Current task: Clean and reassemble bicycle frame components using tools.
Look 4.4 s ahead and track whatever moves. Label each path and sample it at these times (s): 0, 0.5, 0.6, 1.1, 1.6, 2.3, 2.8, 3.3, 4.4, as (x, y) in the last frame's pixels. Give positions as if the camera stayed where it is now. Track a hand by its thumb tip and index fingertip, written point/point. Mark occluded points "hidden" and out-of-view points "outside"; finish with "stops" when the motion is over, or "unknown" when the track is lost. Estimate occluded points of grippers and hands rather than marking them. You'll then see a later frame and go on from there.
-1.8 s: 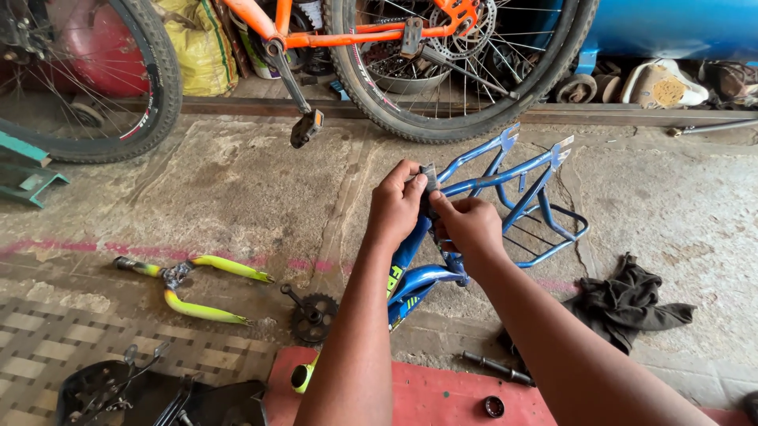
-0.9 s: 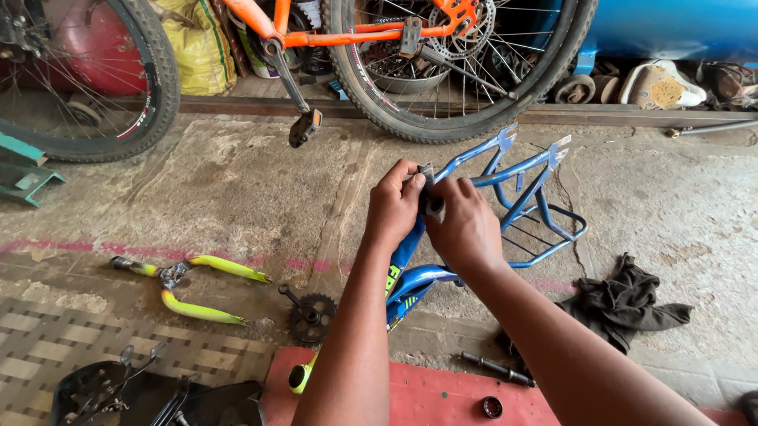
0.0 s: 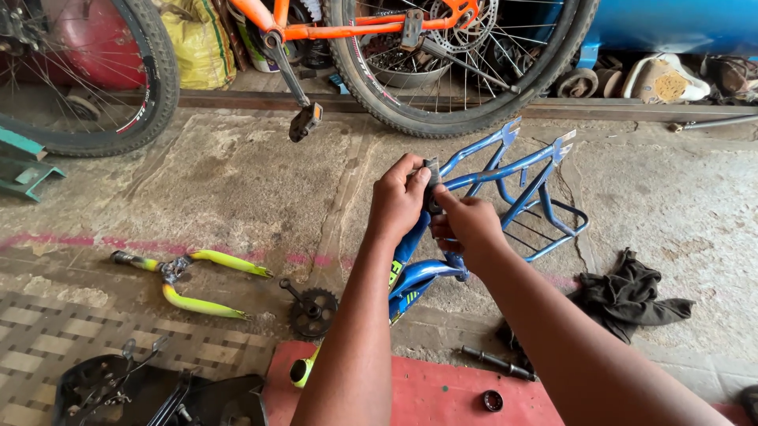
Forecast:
right hand: (440, 188)/(442, 208) (434, 189)/(453, 199) (434, 190)/(442, 212) (436, 188)/(451, 198) (428, 206)/(444, 193) (428, 208)/(441, 193) (436, 191)/(438, 208) (439, 190)/(441, 210) (435, 202)/(451, 204)

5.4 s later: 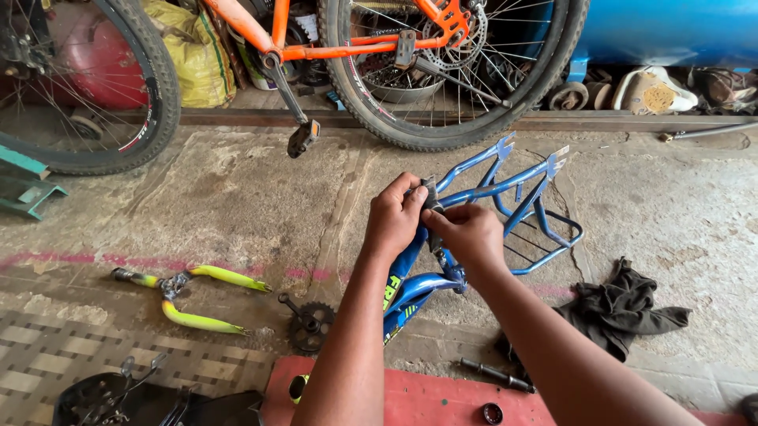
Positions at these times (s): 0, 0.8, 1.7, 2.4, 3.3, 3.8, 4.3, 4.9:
blue bicycle frame: (448, 263) (446, 271) (441, 272) (437, 252) (435, 230) stops
black bottom bracket cup: (432, 213) (429, 216) (436, 210) (449, 251) stops
left hand: (424, 187)/(421, 189) (423, 187)/(420, 190) (422, 189)/(423, 193) (442, 203)/(433, 199) outside outside outside outside
right hand: (426, 221)/(444, 213) (428, 212)/(434, 224) (426, 219)/(443, 212) (475, 227)/(489, 203) outside outside outside outside

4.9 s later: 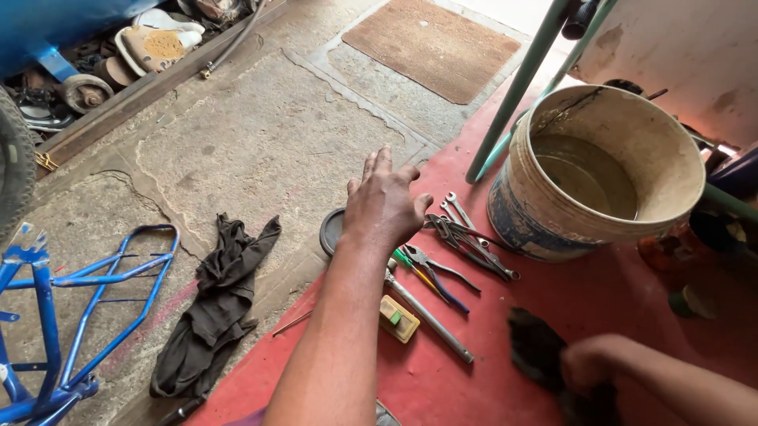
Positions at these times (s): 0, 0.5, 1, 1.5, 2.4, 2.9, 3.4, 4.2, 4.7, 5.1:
red-handled slip-joint pliers: (464, 237) (459, 228) (453, 228) (451, 187) (328, 148) (300, 184) outside outside outside outside
small black greasy rag: (547, 355) (496, 312) (496, 312) (496, 312) (489, 330) (591, 355) hidden hidden hidden hidden
left hand: (429, 203)/(416, 172) (425, 213)/(406, 189) (424, 209)/(405, 186) (439, 204)/(415, 176) (328, 116)/(341, 125) (308, 125)/(320, 136) outside outside outside outside
right hand: (545, 348)/(538, 351) (479, 265)/(479, 259) (474, 247)/(471, 239) (456, 216)/(463, 211) (507, 343)/(490, 302) (419, 284)/(425, 258) (80, 299)/(72, 268) outside outside outside

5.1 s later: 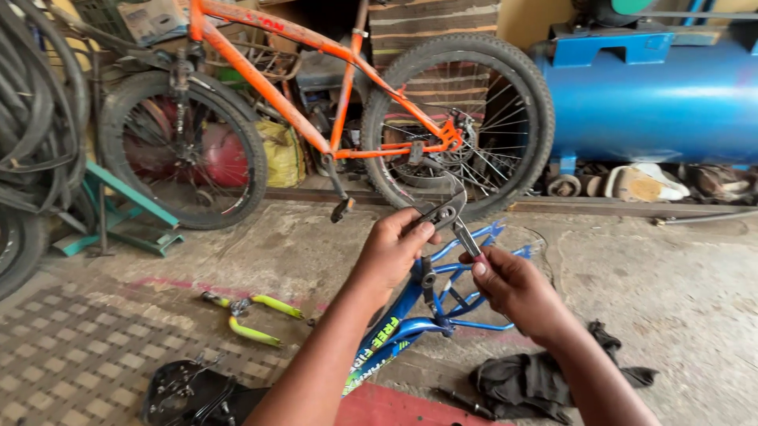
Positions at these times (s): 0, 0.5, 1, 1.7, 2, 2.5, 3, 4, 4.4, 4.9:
blue bicycle frame: (434, 303) (434, 303) (434, 303) (434, 303) (434, 303) (434, 303) (434, 303) (434, 303) (473, 286) (467, 288)
red-handled slip-joint pliers: (457, 232) (473, 228) (476, 226) (474, 229) (468, 230) (458, 245) (446, 309) (435, 319) (438, 316) (438, 313)
black bottom bracket cup: (429, 280) (429, 280) (429, 280) (429, 280) (429, 280) (429, 280) (429, 280) (429, 280) (429, 280) (458, 258)
left hand: (434, 226)/(438, 228) (450, 234)/(460, 222) (449, 234)/(455, 235) (453, 229)/(461, 230) (449, 233)/(460, 230) (446, 234)/(453, 232) (442, 289)/(448, 295) (428, 307)/(425, 318) (428, 281)/(419, 282) (427, 259)/(423, 268)
right hand: (477, 266)/(462, 266) (500, 254)/(484, 251) (498, 254)/(486, 246) (492, 259)/(475, 260) (484, 262)/(466, 267) (464, 279)/(457, 287) (424, 352)/(427, 350) (429, 345)/(411, 314) (430, 342)/(412, 314) (427, 348)/(420, 323)

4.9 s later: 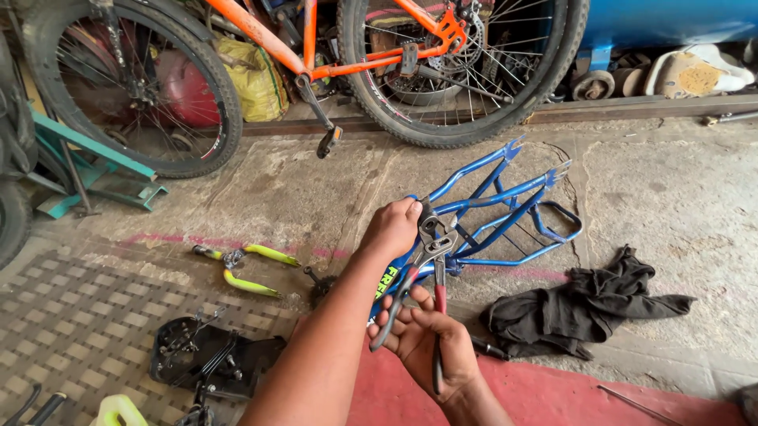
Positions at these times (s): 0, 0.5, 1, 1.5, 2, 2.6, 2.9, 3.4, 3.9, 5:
blue bicycle frame: (462, 243) (463, 243) (450, 262) (450, 262) (450, 262) (450, 262) (450, 262) (460, 240) (469, 245) (475, 239)
red-handled slip-joint pliers: (431, 270) (429, 279) (438, 305) (426, 285) (415, 293) (444, 291) (408, 289) (435, 281) (440, 282) (454, 291)
black bottom bracket cup: (431, 226) (429, 229) (427, 231) (425, 234) (417, 240) (446, 238) (442, 234) (436, 228) stops
left hand: (417, 201)/(414, 212) (415, 204)/(411, 217) (435, 238)/(424, 225) (415, 282)/(409, 283) (396, 321)/(403, 333) (403, 317)/(402, 307) (563, 274)/(564, 271) (415, 193)/(427, 201) (428, 197)/(436, 210) (445, 238)/(439, 210)
right hand: (419, 312)/(409, 282) (414, 327)/(414, 315) (410, 317)/(409, 306) (408, 319)/(409, 311) (400, 327)/(400, 319) (412, 322)/(417, 318) (406, 315)/(406, 291) (423, 318)/(404, 293) (426, 323)/(406, 300) (453, 325)/(447, 288)

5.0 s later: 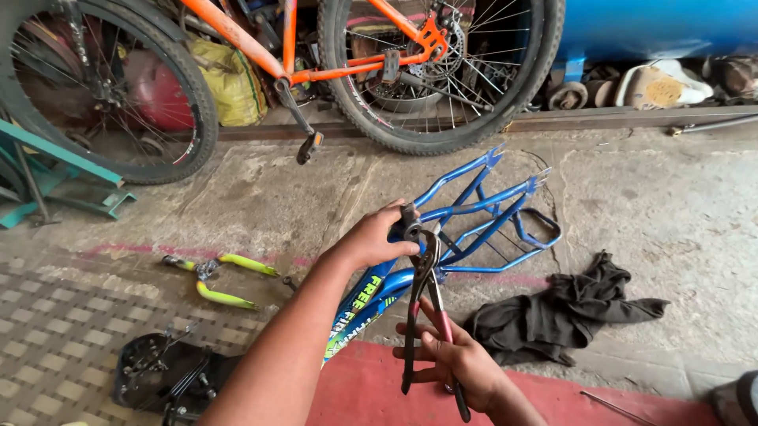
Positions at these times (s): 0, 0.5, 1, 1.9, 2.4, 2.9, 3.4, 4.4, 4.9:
red-handled slip-joint pliers: (426, 298) (428, 291) (426, 288) (427, 287) (429, 292) (435, 292) (438, 275) (434, 276) (428, 267)
black bottom bracket cup: (415, 233) (418, 233) (417, 234) (420, 235) (422, 235) (430, 238) (429, 233) (425, 234) (423, 230)
left hand: (418, 245)/(413, 217) (407, 240)/(417, 212) (402, 196)/(419, 215) (404, 197)/(421, 213) (407, 199)/(423, 217) (443, 279)/(425, 223) (459, 299)/(432, 311) (455, 300)/(429, 297) (446, 275)/(422, 287)
right hand: (425, 333)/(420, 296) (427, 321)/(416, 288) (422, 332)/(411, 294) (415, 330)/(396, 306) (418, 342)/(399, 310) (424, 343)/(405, 314) (431, 347)/(414, 326) (426, 334)/(417, 329) (420, 328)/(405, 320)

